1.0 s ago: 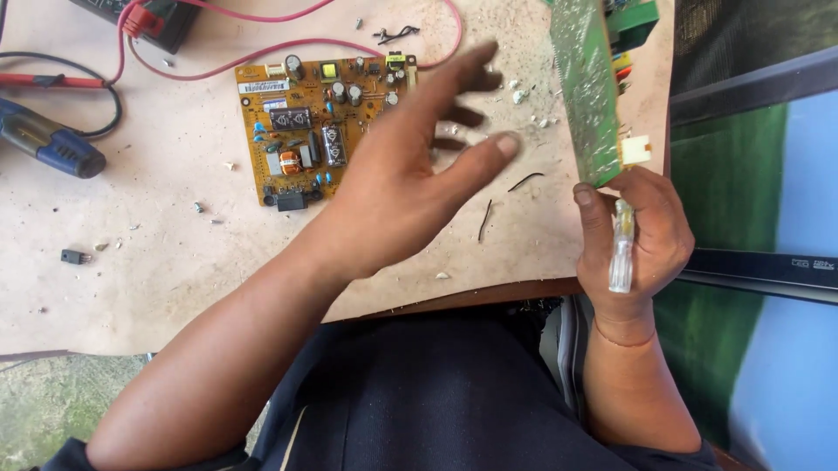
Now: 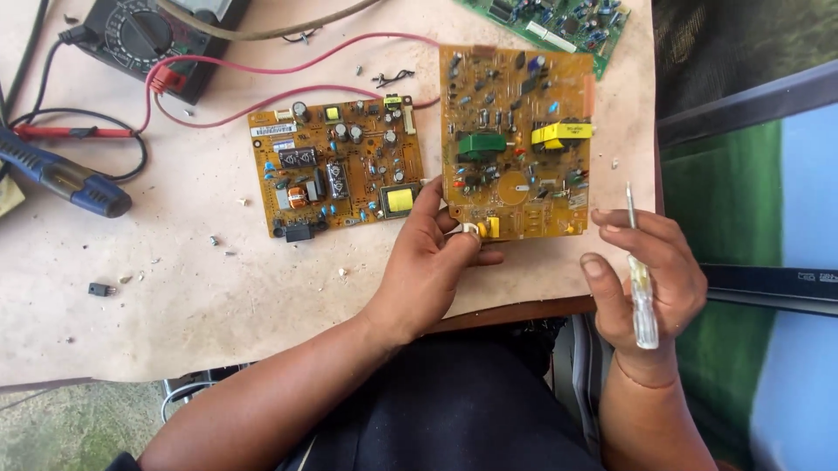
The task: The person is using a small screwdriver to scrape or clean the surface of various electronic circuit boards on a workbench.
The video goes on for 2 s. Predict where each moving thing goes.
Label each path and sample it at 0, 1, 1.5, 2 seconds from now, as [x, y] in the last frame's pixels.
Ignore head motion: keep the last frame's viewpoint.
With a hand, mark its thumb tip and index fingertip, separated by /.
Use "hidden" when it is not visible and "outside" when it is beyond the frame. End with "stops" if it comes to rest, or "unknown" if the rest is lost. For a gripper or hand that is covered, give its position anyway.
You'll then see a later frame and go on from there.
small clear-handled screwdriver: [639, 271] [668, 281] [624, 290] [558, 283]
left hand: [473, 236]/[471, 174] [463, 293]/[441, 206] [461, 264]/[470, 233] [502, 312]/[506, 232]
right hand: [590, 255]/[607, 236] [624, 257]/[592, 266] [609, 273]/[572, 249] [533, 261]/[534, 245]

